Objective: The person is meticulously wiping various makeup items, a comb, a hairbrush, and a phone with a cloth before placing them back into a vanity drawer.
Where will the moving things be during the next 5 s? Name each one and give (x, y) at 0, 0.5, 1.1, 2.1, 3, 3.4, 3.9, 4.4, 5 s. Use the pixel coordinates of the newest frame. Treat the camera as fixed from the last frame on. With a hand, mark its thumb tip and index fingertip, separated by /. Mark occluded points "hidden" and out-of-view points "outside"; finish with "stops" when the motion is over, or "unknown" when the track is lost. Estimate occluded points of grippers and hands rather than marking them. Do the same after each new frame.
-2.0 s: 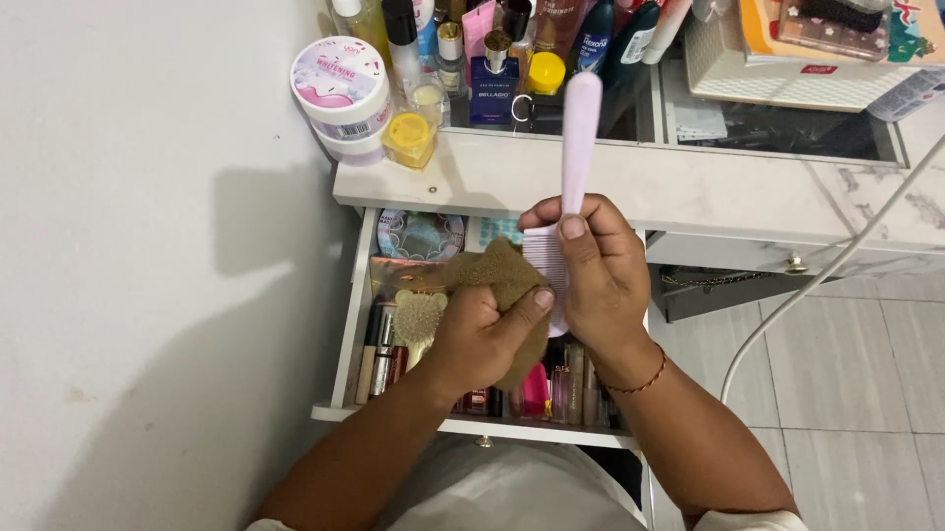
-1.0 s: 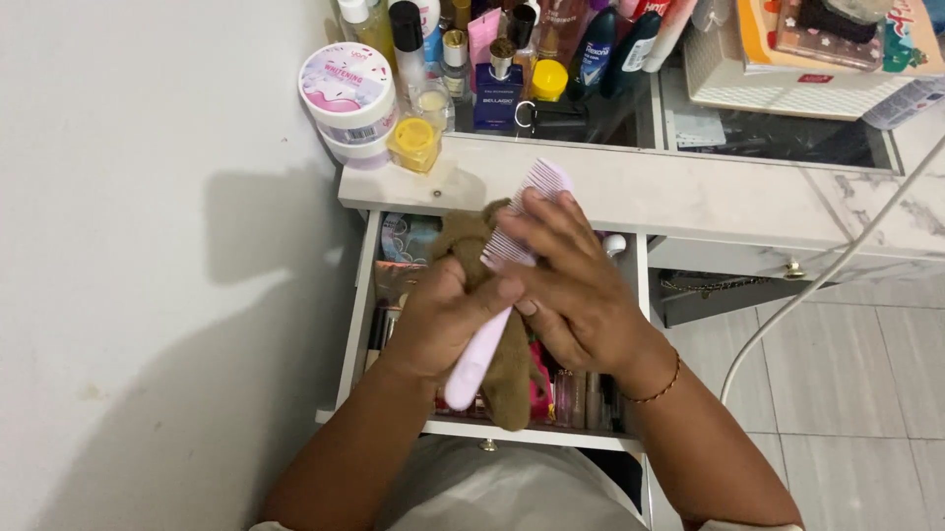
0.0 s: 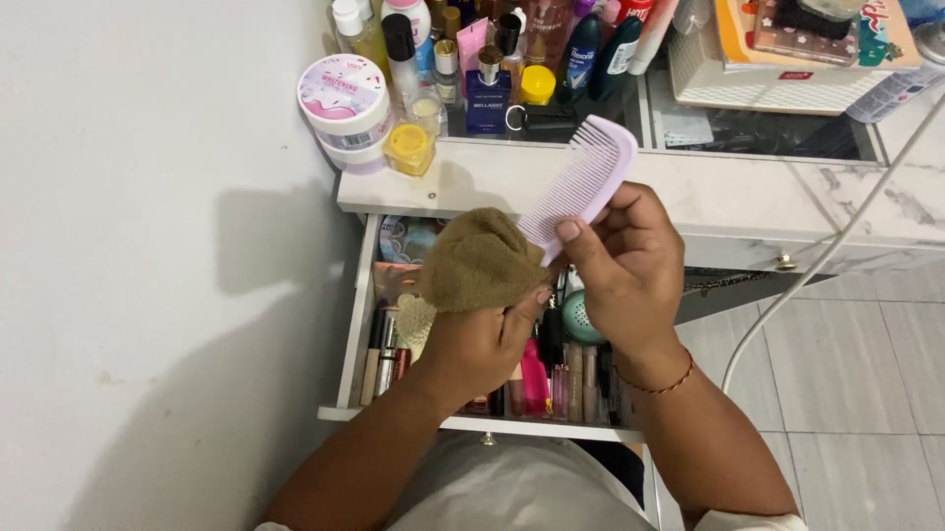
olive-brown cloth: (478, 263) (422, 242) (390, 224) (571, 237) outside (762, 14) outside (666, 113) (549, 195)
lilac comb: (558, 221) (645, 199) (530, 305) hidden hidden hidden hidden (538, 297) (538, 297)
small clear case with cream contents: (831, 6) (831, 6) (831, 6) (831, 6) outside (859, 14) outside (765, 86) (590, 162)
black rectangular compact: (817, 19) (817, 19) (817, 19) (817, 19) hidden hidden hidden (802, 109) (675, 157)
floral eyeshadow palette: (806, 35) (806, 35) (806, 35) (806, 35) hidden hidden (860, 43) (757, 128) (589, 205)
left hand: (557, 283)/(552, 258) (480, 257)/(476, 282) (445, 234)/(447, 206) (609, 181)/(591, 245) outside/(824, 18) outside/(804, 14) outside/(830, 18) (736, 90)/(705, 128) (579, 146)/(539, 161)
right hand: (566, 221)/(583, 202) (650, 194)/(652, 176) (532, 282)/(534, 266) (706, 146)/(715, 129) (836, 20)/(849, 7) (810, 31)/(818, 16) outside (719, 97)/(744, 78) (574, 167)/(588, 154)

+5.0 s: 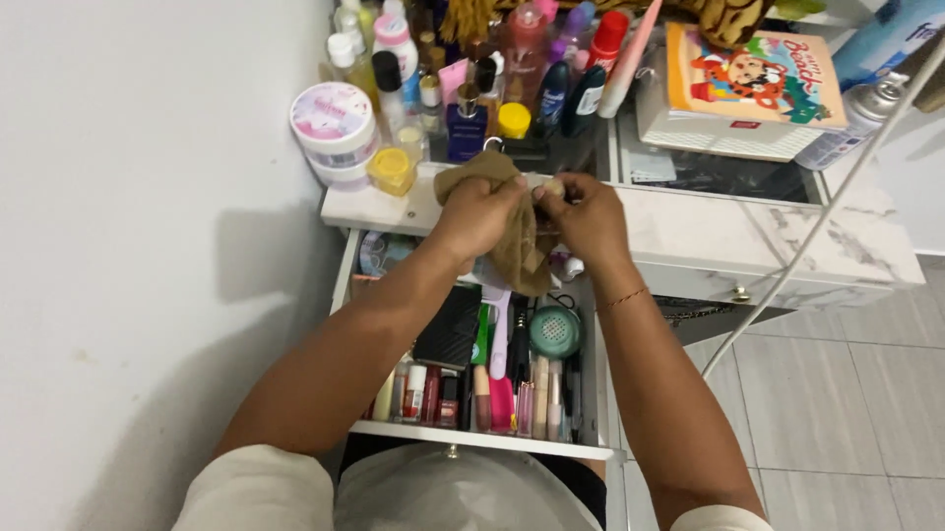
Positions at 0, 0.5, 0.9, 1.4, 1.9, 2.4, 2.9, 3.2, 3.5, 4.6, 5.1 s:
olive-brown cloth: (509, 218) (457, 191) (414, 196) (412, 210) (441, 215) (409, 223) (415, 216) (421, 228) (433, 208) (434, 278) (395, 250)
small clear case with cream contents: (548, 190) (545, 187) (544, 189) (548, 186) (468, 220) (436, 216) (437, 220) (437, 223) (455, 212) (491, 301) (553, 404)
black rectangular compact: (618, 188) (543, 214) (525, 206) stops
floral eyeshadow palette: (543, 229) (540, 227) (513, 211) stops
left hand: (533, 175)/(503, 187) (473, 139)/(475, 167) (398, 132)/(424, 151) (410, 165)/(437, 199) (451, 208)/(468, 244) (427, 197)/(448, 203) (445, 211)/(457, 210) (421, 197)/(445, 203) (451, 222)/(462, 222) (455, 285)/(459, 294) (404, 245)/(414, 230)
right hand: (538, 195)/(552, 185) (544, 191)/(562, 183) (542, 198)/(566, 189) (554, 199)/(574, 186) (477, 224)/(496, 202) (442, 260)/(445, 191) (439, 266)/(446, 187) (437, 259)/(444, 190) (457, 244)/(460, 180) (505, 330)/(487, 276) (576, 419)/(544, 392)

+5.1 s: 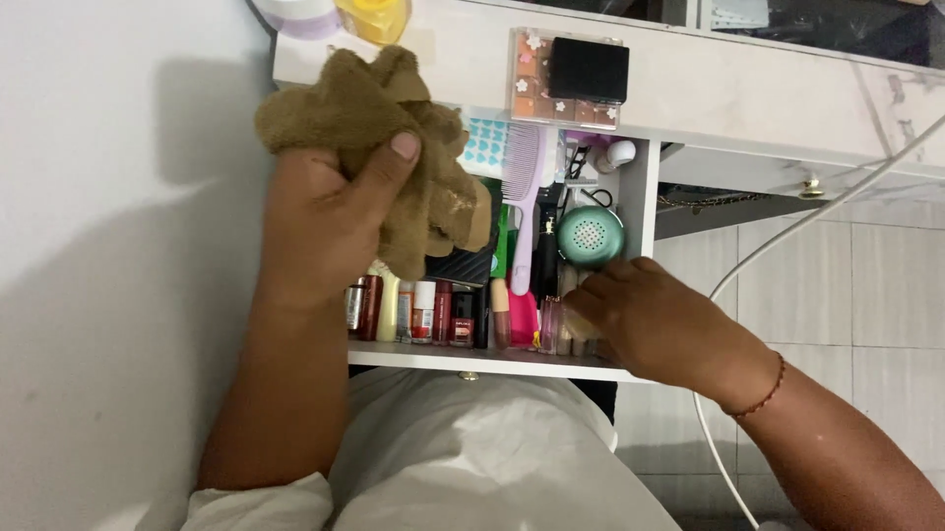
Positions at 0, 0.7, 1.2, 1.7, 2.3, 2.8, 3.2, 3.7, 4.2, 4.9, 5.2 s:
olive-brown cloth: (391, 145) (377, 136) (358, 99) (457, 81) (441, 46) (431, 66) (471, 119) (451, 78) (437, 63) (480, 145) (445, 129)
small clear case with cream contents: (582, 323) (585, 338) (594, 348) stops
black rectangular compact: (589, 69) (589, 69) (589, 70) (606, 58) (519, 89) (498, 53) (450, 62) (484, 48) (482, 36) (496, 88) (501, 107)
left hand: (406, 137)/(417, 110) (381, 119)/(386, 88) (327, 48)/(365, 68) (492, 20)/(498, 44) (502, 20)/(509, 44) (489, 56)/(492, 85) (421, 27)/(426, 36) (447, 35)/(472, 86) (447, 42)/(466, 103) (484, 95)/(481, 178) (466, 79)/(464, 201)
right hand: (605, 337)/(569, 307) (617, 331)/(592, 333) (586, 136)/(589, 67) (590, 105)/(616, 50) (530, 126)/(558, 36) (507, 107)/(543, 44) (545, 112)/(557, 133) (480, 162)/(461, 98) (503, 139)/(466, 88) (566, 117)/(534, 51) (536, 177)/(520, 118)

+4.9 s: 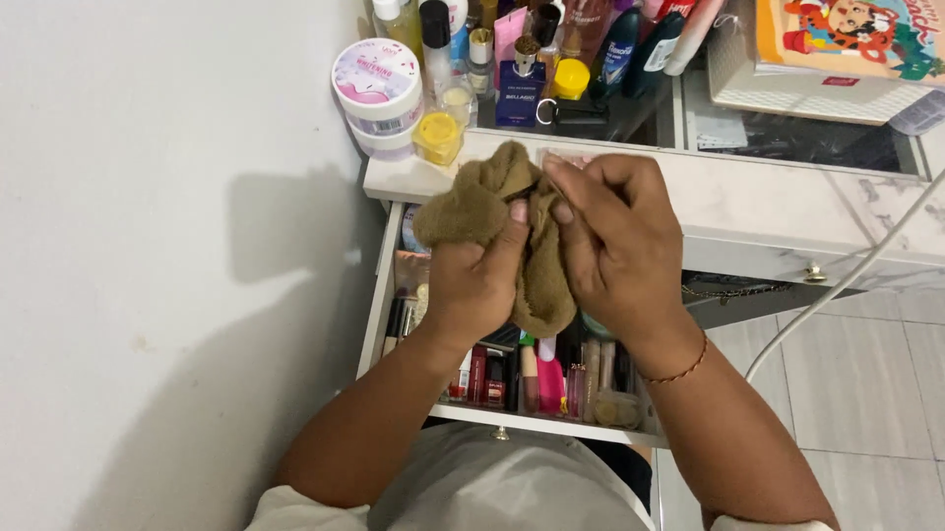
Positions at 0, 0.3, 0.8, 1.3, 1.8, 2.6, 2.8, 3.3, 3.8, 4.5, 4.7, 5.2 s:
olive-brown cloth: (509, 221) (486, 211) (498, 284) (420, 213) (379, 210) (391, 186) (392, 187) (390, 159) (481, 176) (527, 229) (507, 195) (528, 253)
black rectangular compact: (517, 184) (521, 197) (526, 265) (463, 293) (360, 351) (385, 356) (385, 352) (383, 342) stops
floral eyeshadow palette: (573, 170) (573, 170) (573, 170) (573, 170) (573, 170) (573, 170) (573, 170) (573, 170) (573, 181) (545, 200) (535, 220) (515, 207)
left hand: (512, 189)/(511, 247) (501, 180)/(498, 263) (508, 181)/(498, 202) (423, 121)/(394, 190) (360, 113)/(344, 169) (396, 116)/(378, 190) (392, 118)/(384, 192) (402, 105)/(422, 125) (481, 70)/(467, 118) (480, 159)/(544, 158) (529, 207)/(527, 177) (492, 210)/(450, 159)
right hand: (568, 202)/(543, 163) (549, 241)/(535, 202) (550, 241)/(550, 203) (495, 262)/(499, 255) (414, 343)/(421, 352) (423, 351)/(423, 329) (437, 367)/(421, 349) (455, 355)/(441, 328) (579, 217)/(574, 179) (543, 242)/(542, 209) (543, 280)/(558, 215) (652, 225)/(643, 241)

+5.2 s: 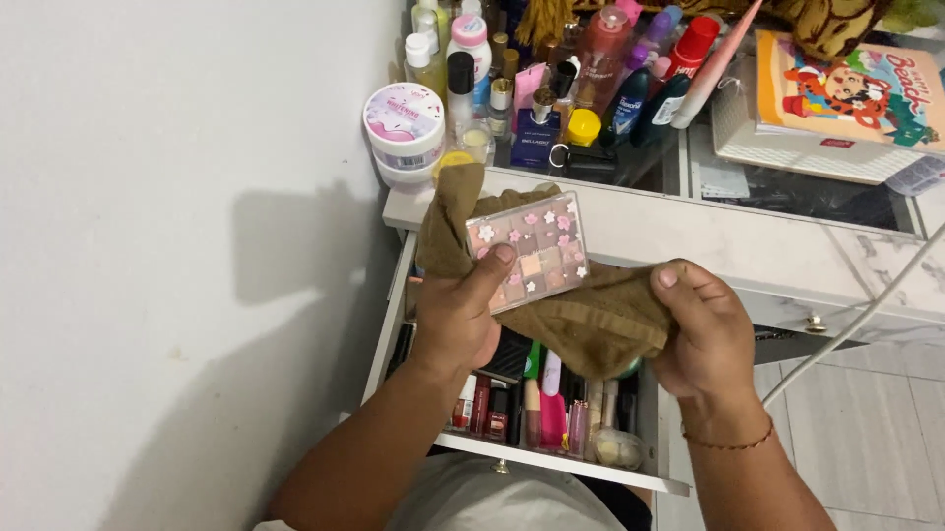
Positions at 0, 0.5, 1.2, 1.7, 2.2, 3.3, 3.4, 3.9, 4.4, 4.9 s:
olive-brown cloth: (539, 295) (526, 243) (495, 260) (533, 263) (541, 311) (532, 298) (519, 292) (465, 255) (461, 260) (454, 237)
floral eyeshadow palette: (529, 251) (536, 246) (536, 253) (540, 248) (556, 278) (564, 280) (571, 285) (494, 397) (466, 394) (461, 396)
left hand: (507, 253)/(469, 202) (532, 269)/(520, 219) (496, 259)/(507, 224) (520, 230)/(528, 210) (556, 261)/(546, 219) (546, 282)/(534, 216) (533, 279)/(535, 228) (467, 213)/(463, 189) (461, 211)/(462, 195) (454, 202)/(447, 179)
right hand: (659, 276)/(650, 291) (519, 332)/(553, 236) (483, 402)/(497, 292) (539, 326)/(587, 230) (626, 299)/(605, 268) (606, 277)/(611, 256) (608, 280)/(612, 260) (534, 384)/(528, 368) (513, 387)/(505, 372) (497, 396)/(493, 375)

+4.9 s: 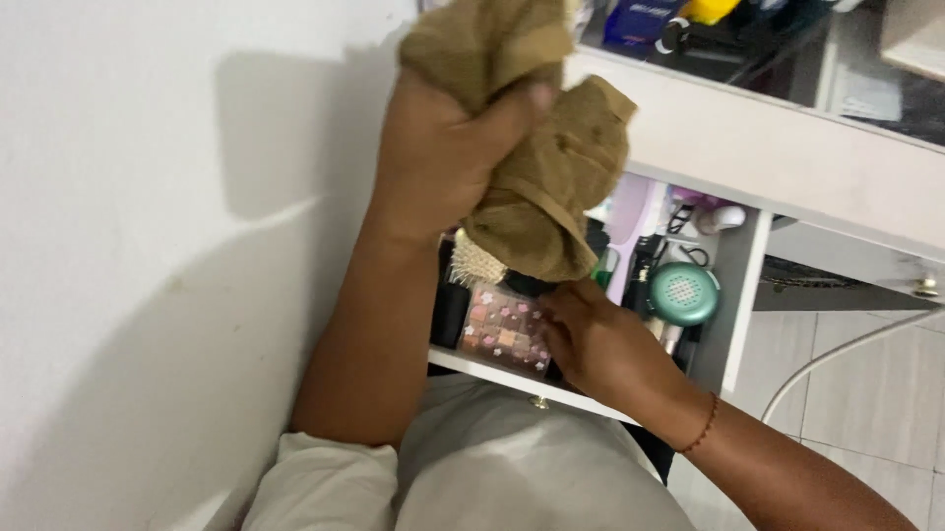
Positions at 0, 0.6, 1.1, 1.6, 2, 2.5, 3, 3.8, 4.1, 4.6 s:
olive-brown cloth: (532, 140) (493, 106) (501, 119) (461, 136) (504, 163) (551, 136) (548, 118) (581, 147) (625, 186) (594, 179)
floral eyeshadow palette: (508, 332) (563, 364) stops
black key fob with ring and strap: (709, 44) (709, 44) (709, 44) (695, 50) (650, 82) (637, 72) (681, 115) (612, 201) (658, 239) (628, 210)
left hand: (540, 87)/(533, 50) (496, 51)/outside (472, 62)/(449, 47) (413, 66)/(425, 74) (458, 92)/(467, 97) (520, 71)/(527, 77) (527, 90)/(520, 55) (588, 106)/(604, 77) (667, 172)/(654, 143) (631, 158)/(640, 158)
right hand: (542, 330)/(539, 306) (549, 321)/(553, 291) (706, 110)/(737, 52) (698, 106)/(717, 62) (681, 133)/(694, 101) (622, 143)/(656, 70) (680, 151)/(689, 129) (648, 264)/(682, 201) (682, 183)/(729, 161) (628, 304)/(651, 204)

